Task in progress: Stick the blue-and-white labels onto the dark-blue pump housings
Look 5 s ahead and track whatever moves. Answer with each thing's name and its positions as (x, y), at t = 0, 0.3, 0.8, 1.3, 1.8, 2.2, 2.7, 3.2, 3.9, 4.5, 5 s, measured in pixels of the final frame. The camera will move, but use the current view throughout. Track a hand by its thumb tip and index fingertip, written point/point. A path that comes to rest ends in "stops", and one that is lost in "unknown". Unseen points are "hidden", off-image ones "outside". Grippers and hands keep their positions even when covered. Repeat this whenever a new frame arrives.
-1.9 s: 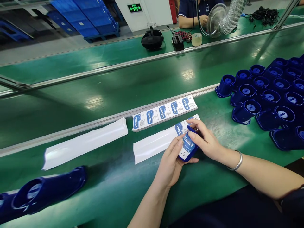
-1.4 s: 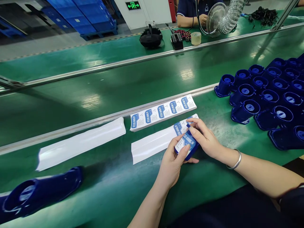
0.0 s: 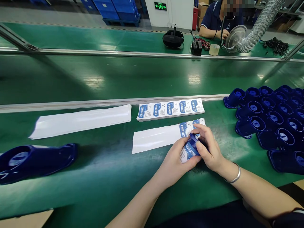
dark-blue pump housing: (191, 149) (192, 150) (182, 161) (185, 157) (184, 159) (188, 158) (189, 158) (197, 148) (187, 145) (61, 161) (65, 157)
left hand: (201, 154)/(196, 142) (204, 161)/(196, 140) (190, 141)/(193, 141) (201, 153)/(196, 144) (197, 149)/(196, 138) (201, 160)/(198, 136) (200, 156)/(200, 136) (205, 174)/(200, 134) (195, 153)/(179, 133) (84, 151)/(55, 147) (86, 148)/(66, 136)
right hand: (196, 144)/(195, 127) (196, 148)/(196, 126) (196, 159)/(188, 140) (197, 148)/(188, 137) (194, 142)/(186, 134) (194, 139)/(189, 129) (195, 139)/(191, 128) (209, 129)/(202, 118) (209, 129)/(200, 122) (196, 136)/(193, 130) (194, 137)/(192, 133)

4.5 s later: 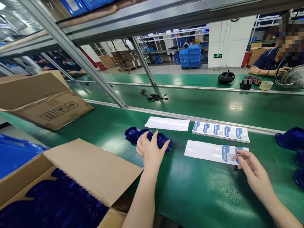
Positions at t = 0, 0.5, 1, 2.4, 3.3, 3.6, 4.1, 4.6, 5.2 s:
blue-and-white label: (228, 154) (228, 154) (228, 154) (228, 154) (228, 154) (228, 154) (228, 154) (275, 129) outside
left hand: (166, 139)/(158, 133) (167, 138)/(163, 128) (158, 138)/(155, 129) (244, 179)/(242, 172) unknown
right hand: (240, 158)/(237, 153) (239, 159)/(236, 155) (240, 158)/(236, 155) (254, 141)/(250, 139) (255, 141)/(250, 139) (250, 142)/(246, 140) (227, 145)/(228, 143) (282, 144)/(285, 135) outside

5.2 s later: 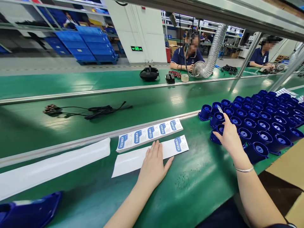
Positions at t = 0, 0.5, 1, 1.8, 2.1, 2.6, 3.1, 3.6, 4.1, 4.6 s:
dark-blue pump housing: (219, 133) (208, 121) (164, 148) (158, 163) (160, 161) (162, 157) (163, 157) stops
blue-and-white label: (220, 110) (224, 91) (172, 145) (179, 149) (183, 146) (178, 155) stops
left hand: (172, 157)/(161, 144) (173, 154)/(162, 143) (155, 145)/(172, 142) (150, 159)/(163, 151) (154, 156)/(164, 150) (162, 154)/(162, 144) (165, 154)/(167, 145) stops
right hand: (216, 130)/(225, 114) (206, 123)/(229, 100) (168, 162)/(170, 149) (180, 148)/(183, 139) (180, 147)/(186, 146) (174, 156)/(181, 154) (171, 160)/(179, 154) stops

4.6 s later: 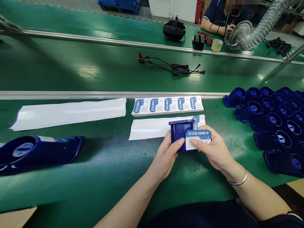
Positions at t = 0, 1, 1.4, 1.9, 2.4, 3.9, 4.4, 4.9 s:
dark-blue pump housing: (182, 136) (182, 135) (182, 135) (182, 135) (180, 136) (182, 146) (188, 145) (193, 144)
blue-and-white label: (198, 139) (198, 139) (198, 139) (198, 138) (194, 139) (184, 152) (187, 149) (191, 147)
left hand: (184, 136)/(185, 125) (191, 142)/(185, 125) (192, 142)/(186, 126) (191, 140)/(186, 126) (188, 138)/(182, 125) (170, 148)/(179, 134) (179, 136)/(198, 141) (185, 135)/(199, 139)
right hand: (191, 141)/(197, 137) (192, 141)/(197, 137) (192, 141)/(197, 137) (192, 141)/(197, 136) (192, 139)/(193, 131) (198, 143)/(203, 154) (215, 129)/(203, 120) (205, 134)/(195, 122)

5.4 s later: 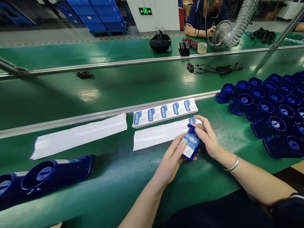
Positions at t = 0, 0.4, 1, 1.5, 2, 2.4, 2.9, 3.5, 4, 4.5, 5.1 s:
dark-blue pump housing: (191, 144) (191, 142) (188, 144) (188, 141) (185, 150) (184, 151) (184, 146) (182, 155) (182, 155) (184, 150) (188, 151)
blue-and-white label: (190, 146) (188, 143) (186, 143) (186, 142) (185, 152) (184, 153) (184, 148) (181, 158) (184, 158) (184, 152) (186, 151)
left hand: (187, 140)/(191, 134) (199, 155)/(190, 134) (189, 140)/(189, 133) (188, 141)/(187, 133) (182, 138)/(186, 136) (183, 139)/(186, 136) (197, 150)/(188, 135) (183, 139)/(186, 138) (191, 146)/(188, 140) (200, 151)/(190, 142) (197, 147)/(192, 139)
right hand: (195, 129)/(195, 118) (195, 127)/(195, 117) (193, 130)/(192, 119) (194, 131)/(191, 119) (197, 153)/(186, 127) (195, 148)/(184, 130) (195, 140)/(186, 126) (192, 157)/(180, 137) (193, 150)/(180, 138) (189, 142)/(181, 134) (188, 136)/(182, 133)

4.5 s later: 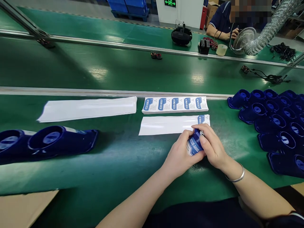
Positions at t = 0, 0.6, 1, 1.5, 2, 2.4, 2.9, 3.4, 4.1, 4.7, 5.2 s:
dark-blue pump housing: (195, 144) (198, 146) (200, 148) (207, 142) (203, 137) (191, 137) (98, 142) (92, 139) (92, 139) (92, 139) hidden
blue-and-white label: (192, 146) (194, 146) (194, 150) (201, 144) (198, 139) (192, 129) hidden hidden hidden hidden hidden
blue-and-white label: (204, 120) (204, 120) (204, 120) (204, 120) (204, 120) (204, 120) (204, 120) (203, 124) (225, 115) (213, 118) (218, 139)
white label backing strip: (174, 125) (174, 125) (174, 125) (174, 125) (174, 125) (174, 125) (174, 125) (174, 125) (132, 95) (100, 103) hidden
left hand: (207, 149)/(198, 139) (206, 145)/(200, 137) (203, 143)/(201, 133) (210, 165)/(203, 132) (205, 149)/(199, 130) (196, 144)/(181, 125) (109, 136)/(86, 131) (168, 135)/(158, 117) (155, 104)/(163, 93) (121, 111)/(123, 99) (207, 100)/(207, 86)
right hand: (201, 138)/(192, 128) (200, 132)/(192, 128) (198, 136)/(192, 131) (210, 126)/(202, 122) (213, 124)/(205, 119) (213, 125)/(203, 120) (205, 126)/(201, 123) (201, 123)/(201, 117) (234, 110)/(233, 114) (222, 112)/(220, 115) (226, 126)/(219, 125)

